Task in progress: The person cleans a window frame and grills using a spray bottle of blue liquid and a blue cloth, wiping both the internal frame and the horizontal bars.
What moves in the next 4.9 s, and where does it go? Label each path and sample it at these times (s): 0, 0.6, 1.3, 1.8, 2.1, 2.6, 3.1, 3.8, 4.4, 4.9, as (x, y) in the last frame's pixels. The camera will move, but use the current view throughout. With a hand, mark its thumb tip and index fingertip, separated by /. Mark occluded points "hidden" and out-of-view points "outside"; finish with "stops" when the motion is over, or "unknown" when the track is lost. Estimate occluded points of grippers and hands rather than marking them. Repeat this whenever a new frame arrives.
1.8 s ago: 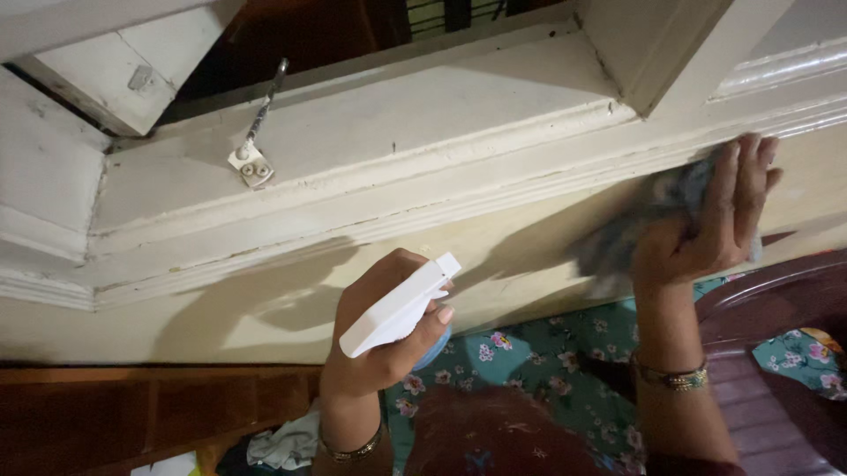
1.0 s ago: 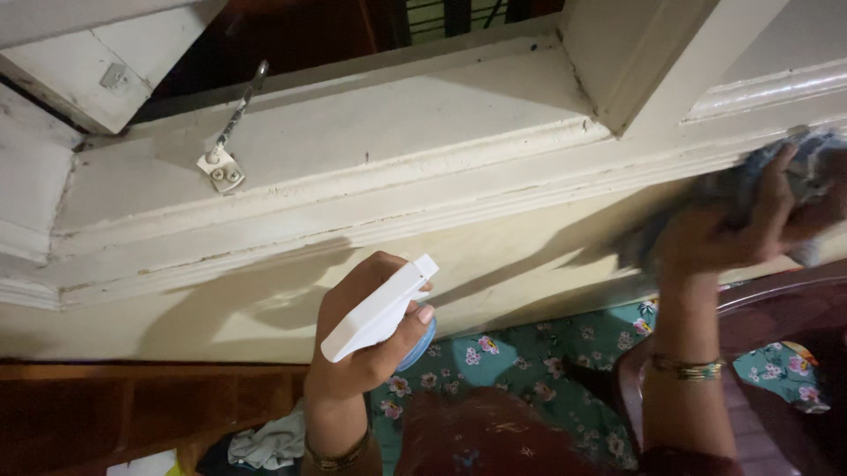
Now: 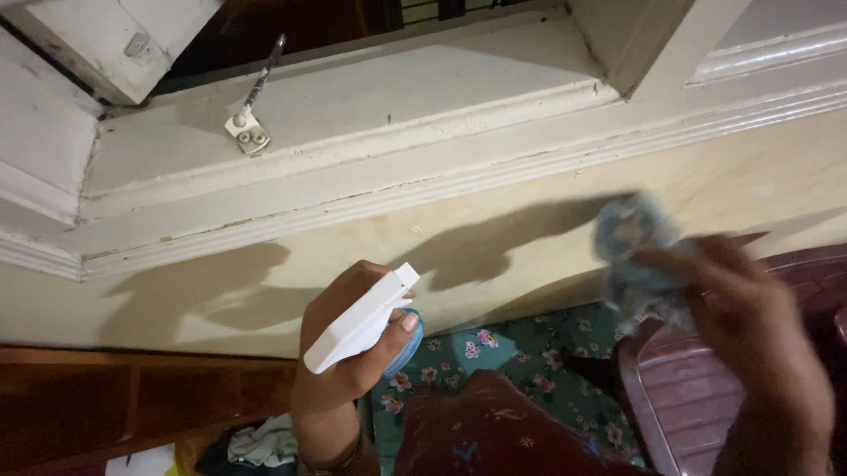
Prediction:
spray bottle of blue liquid: (375, 331) (349, 341) (246, 431) (279, 387) (359, 342) (581, 275) (699, 339) (651, 293) (608, 296) (655, 272)
blue cloth: (642, 264) (619, 169) (275, 255) (366, 225) (528, 200) (723, 282) (790, 304) (668, 150) (672, 156) (733, 167)
left hand: (410, 319)/(404, 298) (381, 329)/(378, 304) (290, 411)/(287, 387) (326, 379)/(313, 357) (401, 334)/(400, 303) (647, 292)/(629, 223) (733, 300)/(744, 283) (714, 301)/(681, 212) (670, 306)/(663, 243) (712, 279)/(705, 218)
right hand: (671, 283)/(639, 262) (576, 190)/(593, 186) (214, 294)/(147, 315) (334, 238)/(314, 211) (503, 199)/(518, 168) (758, 274)/(772, 225) outside/(821, 245) (603, 191)/(612, 157) (642, 169)/(657, 165) (745, 148)/(789, 132)

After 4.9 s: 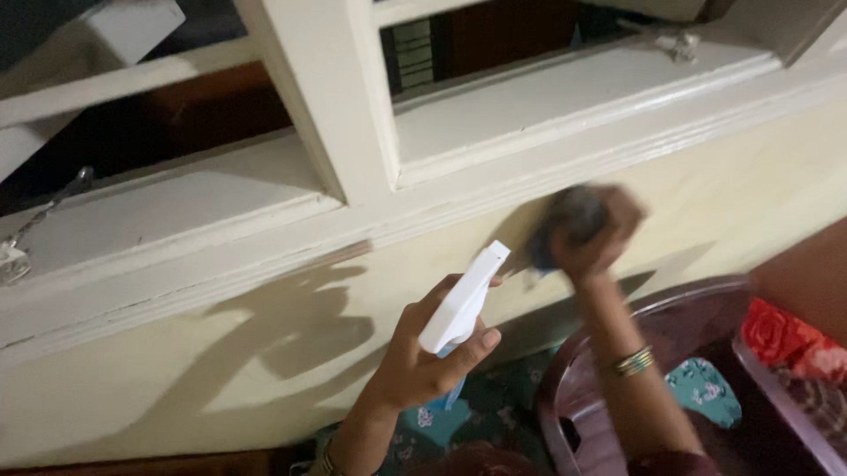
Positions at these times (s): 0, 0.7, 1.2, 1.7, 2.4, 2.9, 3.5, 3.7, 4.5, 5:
spray bottle of blue liquid: (454, 333) (509, 288) (440, 318) (430, 332) (360, 339) (388, 340) (426, 331) (448, 328) (541, 300) (558, 301)
blue cloth: (566, 225) (645, 207) (501, 239) (544, 245) (613, 214) (482, 255) (602, 208) (571, 219) (668, 202) (615, 212)
left hand: (493, 336)/(495, 281) (555, 281)/(537, 242) (473, 306)/(455, 262) (470, 332)/(459, 284) (387, 341)/(382, 278) (418, 344)/(417, 286) (460, 335)/(461, 288) (484, 331)/(489, 298) (593, 313)/(590, 254) (606, 312)/(601, 274)
right hand: (575, 208)/(595, 194) (645, 185)/(711, 168) (479, 243)/(475, 223) (540, 229)/(539, 204) (639, 189)/(648, 174) (439, 260)/(434, 238) (605, 191)/(624, 177) (548, 218)/(549, 199) (672, 188)/(673, 161) (571, 229)/(587, 219)

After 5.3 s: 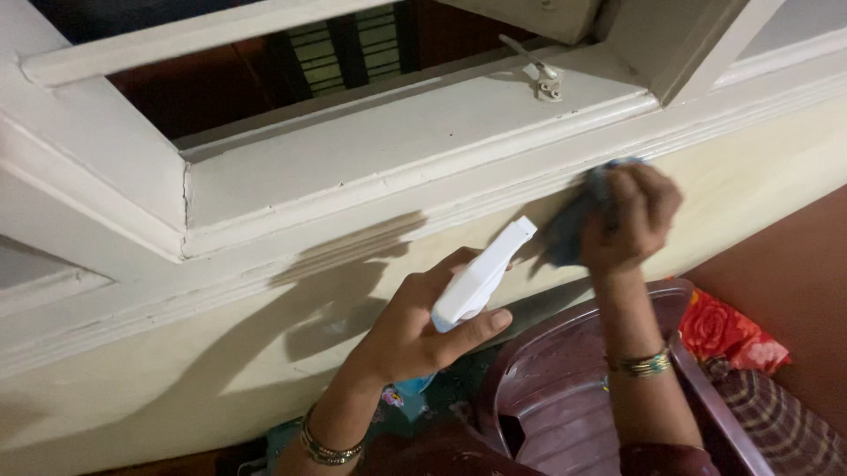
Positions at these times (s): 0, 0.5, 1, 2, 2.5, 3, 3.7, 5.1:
spray bottle of blue liquid: (458, 311) (459, 282) (373, 304) (438, 302) (434, 303) (413, 316) (369, 333) (351, 389)
blue cloth: (588, 212) (580, 207) (606, 199) (538, 214) (741, 169) (482, 243) (696, 166) (653, 314)
left hand: (506, 323)/(507, 282) (510, 285)/(511, 241) (418, 304)/(411, 236) (480, 303)/(467, 241) (479, 303)/(466, 241) (455, 319)/(440, 262) (406, 330)/(402, 278) (387, 389)/(379, 337)
right hand: (603, 175)/(608, 165) (607, 187)/(608, 160) (623, 181)/(625, 159) (545, 192)/(554, 168) (772, 142)/(776, 135) (406, 262)/(403, 227) (746, 159)/(789, 141) (669, 291)/(720, 277)

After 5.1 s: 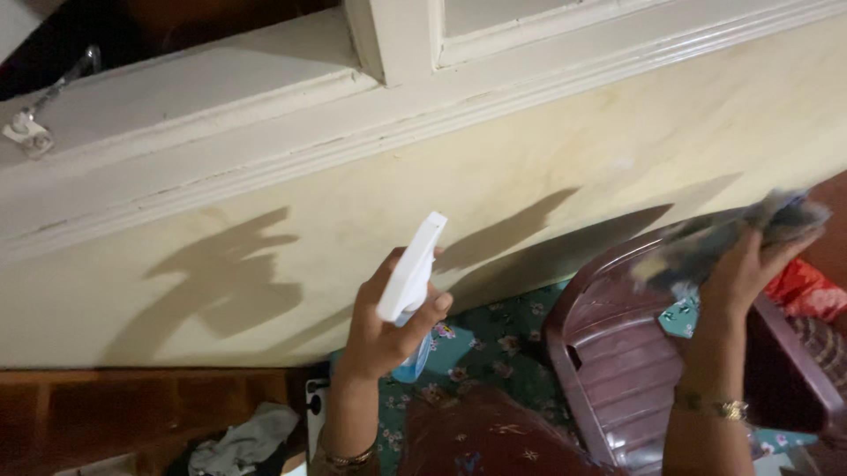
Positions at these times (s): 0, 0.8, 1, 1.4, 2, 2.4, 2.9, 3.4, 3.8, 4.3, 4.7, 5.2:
spray bottle of blue liquid: (412, 299) (323, 363) (334, 348) (383, 335) (508, 317) (565, 294) (600, 277) (717, 387) (783, 402) (707, 264) (649, 238) (499, 194)
blue cloth: (725, 243) (423, 186) (509, 167) (694, 134) (705, 102) (843, 120) (765, 347) outside outside outside outside (695, 275)
maroon plastic chair: (648, 357) (648, 357) (648, 357) (648, 357) (648, 357) (648, 357) (729, 312) (789, 413) (843, 467) outside (725, 467) (725, 467)
left hand: (447, 299)/(436, 252) (361, 353)/(337, 304) (371, 336)/(351, 286) (419, 327)/(399, 276) (546, 311)/(520, 271) (601, 286)/(562, 245) (621, 271)/(603, 238) (725, 411)/(730, 381) (799, 431)/(834, 410) (745, 264)/(748, 247) (711, 229)/(694, 175) (568, 187)/(560, 111)
right hand: (746, 218)/(811, 198) (366, 186)/(342, 151) (462, 158)/(440, 131) (684, 108)/(667, 85) (728, 69)/(724, 40) outside (750, 300)/(754, 274) outside outside outside outside (757, 217)/(780, 209)

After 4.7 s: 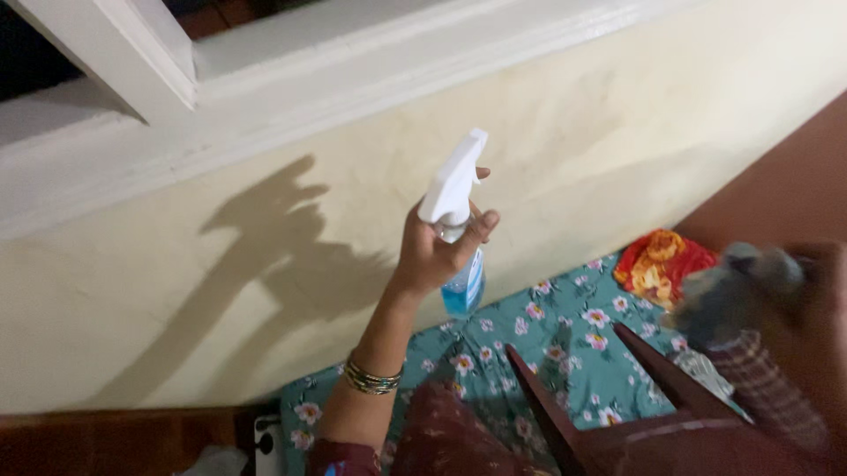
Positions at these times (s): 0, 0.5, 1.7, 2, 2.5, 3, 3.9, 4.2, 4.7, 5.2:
spray bottle of blue liquid: (454, 229) (279, 203) (208, 254) (166, 265) (122, 282) (89, 321) (211, 245) (276, 198) (235, 220) (239, 219)
blue cloth: (735, 294) (506, 257) (324, 154) (383, 121) (428, 102) (258, 187) (532, 105) (427, 136) (449, 104) (384, 135)
left hand: (498, 216)/(485, 170) (314, 192)/(321, 125) (249, 234)/(203, 179) (201, 244)/(162, 190) (162, 261)/(117, 208) (141, 305)/(97, 250) (245, 243)/(243, 181) (309, 185)/(316, 146) (276, 203)/(266, 166) (280, 205)/(270, 164)
right hand: (733, 275)/(747, 237) (533, 202)/(559, 193) (302, 182)/(275, 131) (394, 129)/(369, 84) (434, 136)/(426, 81) (183, 230)/(140, 196) (530, 102)/(527, 88) (412, 147)/(434, 108) (417, 130)/(449, 85) (311, 166)/(314, 141)

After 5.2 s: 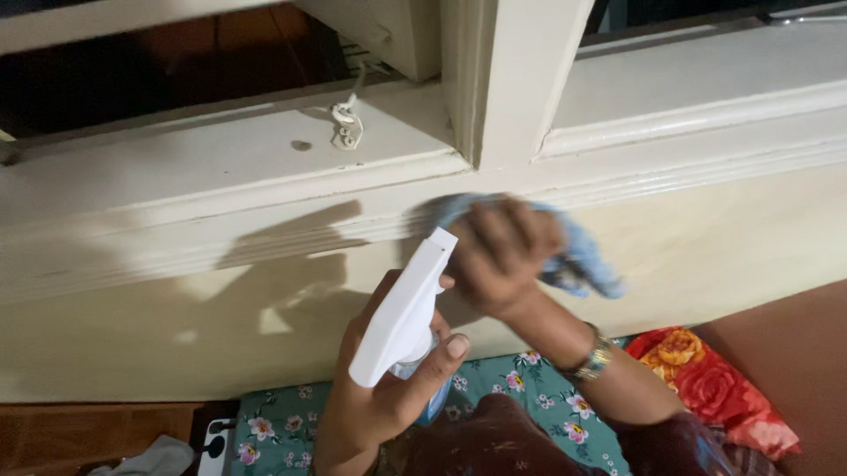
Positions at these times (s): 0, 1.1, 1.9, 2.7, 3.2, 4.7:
spray bottle of blue liquid: (409, 344) (443, 312) (429, 296) (452, 289) (369, 318) (369, 329)
blue cloth: (543, 241) (620, 242) (643, 236) (605, 231) (518, 269) (552, 270)
left hand: (461, 340)/(446, 279) (492, 314)/(484, 265) (481, 302)/(481, 242) (505, 306)/(500, 248) (421, 329)/(420, 255) (420, 339)/(419, 281)
right hand: (451, 255)/(461, 230) (592, 227)/(606, 231) (654, 225)/(659, 211) (623, 235)/(625, 201) (428, 280)/(426, 254) (470, 251)/(461, 231)

